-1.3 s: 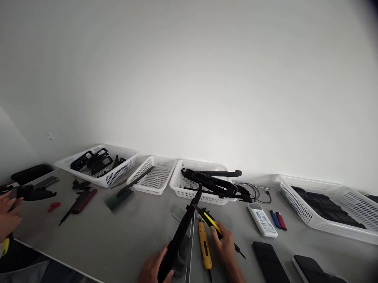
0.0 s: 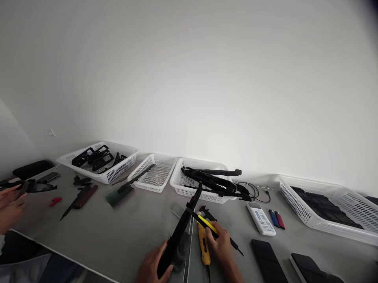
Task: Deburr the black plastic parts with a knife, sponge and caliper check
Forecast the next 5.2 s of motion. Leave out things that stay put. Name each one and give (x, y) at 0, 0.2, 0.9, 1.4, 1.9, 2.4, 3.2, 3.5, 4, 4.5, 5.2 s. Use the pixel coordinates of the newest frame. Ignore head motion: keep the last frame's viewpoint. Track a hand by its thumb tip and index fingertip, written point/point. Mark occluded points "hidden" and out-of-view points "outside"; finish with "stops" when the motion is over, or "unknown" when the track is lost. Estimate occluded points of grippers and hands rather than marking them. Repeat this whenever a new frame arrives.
long black plastic part: (180, 230) (180, 229) (181, 226) (182, 224) (182, 224) (182, 223) hidden hidden (181, 224) (183, 217) (183, 218)
yellow and black utility knife: (204, 222) (204, 219) (208, 217) (209, 218) (203, 223) (204, 220) (203, 218) (205, 219) (205, 221) (204, 217) (198, 233)
right hand: (206, 226)/(205, 227) (207, 224)/(206, 224) (209, 222)/(207, 222) (209, 222)/(207, 225) (206, 224)/(207, 232) (208, 221)/(207, 228) (205, 222)/(203, 227) (207, 220)/(206, 226) (207, 222)/(209, 230) (205, 223)/(208, 229) (200, 231)/(206, 237)

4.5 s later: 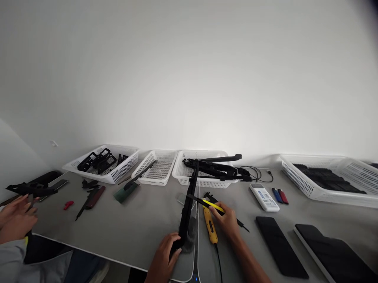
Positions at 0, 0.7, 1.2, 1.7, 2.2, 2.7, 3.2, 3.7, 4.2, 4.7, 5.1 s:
yellow and black utility knife: (209, 204) (204, 220) (207, 216) (210, 209) (208, 216) (206, 221) (204, 226) (203, 229) (205, 226) (206, 228) (202, 234)
left hand: (177, 250)/(181, 242) (179, 251)/(182, 243) (178, 249)/(182, 240) (178, 248)/(182, 240) (176, 247)/(180, 238) (176, 248)/(175, 234) (177, 248)/(175, 236) (177, 248)/(175, 235) (176, 247)/(174, 234) stops
right hand: (209, 209)/(213, 215) (205, 217)/(212, 223) (207, 216)/(216, 220) (210, 211)/(218, 216) (209, 217)/(217, 222) (210, 224)/(214, 227) (212, 228)/(211, 230) (210, 230)/(209, 232) (212, 228)/(211, 229) (213, 232)/(211, 233) (212, 234)/(210, 235)

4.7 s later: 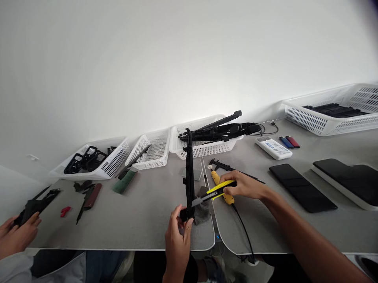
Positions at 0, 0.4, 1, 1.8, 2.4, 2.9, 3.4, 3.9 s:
yellow and black utility knife: (217, 191) (214, 197) (211, 199) (213, 199) (214, 188) (215, 191) (216, 186) (215, 182)
left hand: (188, 218)/(182, 207) (188, 218)/(182, 206) (192, 219)/(182, 206) (190, 218)/(184, 207) (189, 218)/(190, 207) (191, 218)/(191, 208) stops
right hand: (224, 192)/(223, 194) (224, 194)/(223, 196) (219, 199)/(217, 199) (222, 199)/(219, 198) (222, 189)/(221, 190) (223, 190)/(222, 191) (223, 187)/(222, 189) (220, 182)/(220, 184)

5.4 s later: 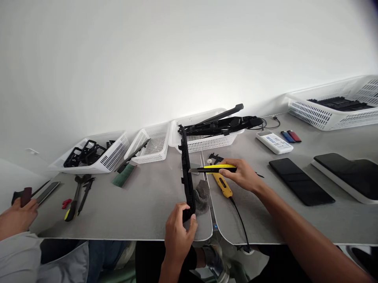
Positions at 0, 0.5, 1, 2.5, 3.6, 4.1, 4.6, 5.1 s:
long black plastic part: (187, 173) (193, 173) (194, 173) (194, 176) (197, 179) (197, 181) (191, 215) (190, 210)
yellow and black utility knife: (215, 168) (218, 162) (217, 162) (224, 154) (220, 155) (224, 155) (213, 173) (215, 169)
left hand: (190, 215)/(190, 209) (191, 216)/(193, 210) (192, 216)/(193, 210) (187, 214)/(190, 207) (190, 218)/(193, 212) (190, 217)/(189, 204) (190, 214)/(187, 195) (182, 211)/(185, 198)
right hand: (218, 170)/(218, 173) (221, 165)/(222, 168) (222, 164)/(221, 168) (226, 156)/(227, 159) (222, 157)/(222, 158) (226, 156)/(230, 162) (216, 174)/(217, 177) (218, 172)/(220, 175)

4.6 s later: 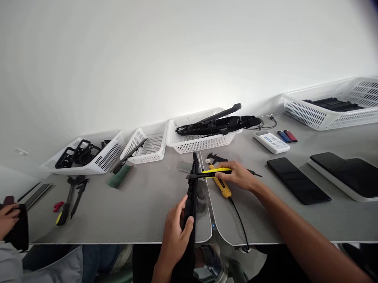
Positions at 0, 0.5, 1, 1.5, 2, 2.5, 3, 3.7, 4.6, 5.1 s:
yellow and black utility knife: (212, 173) (214, 169) (215, 166) (218, 160) (221, 157) (220, 159) (219, 161) (219, 161) (212, 169) (208, 175)
left hand: (189, 215)/(185, 196) (181, 212)/(184, 198) (181, 213)/(184, 198) (182, 213)/(185, 199) (182, 214)/(185, 199) (182, 214)/(185, 200) (182, 214)/(185, 199) (181, 213)/(185, 200) stops
right hand: (215, 174)/(216, 177) (217, 172)/(219, 175) (219, 168)/(221, 170) (222, 162)/(224, 165) (224, 160)/(226, 163) (224, 162)/(225, 164) (223, 163)/(225, 165) (223, 165)/(225, 167) (217, 172)/(218, 174) (214, 175)/(215, 177)

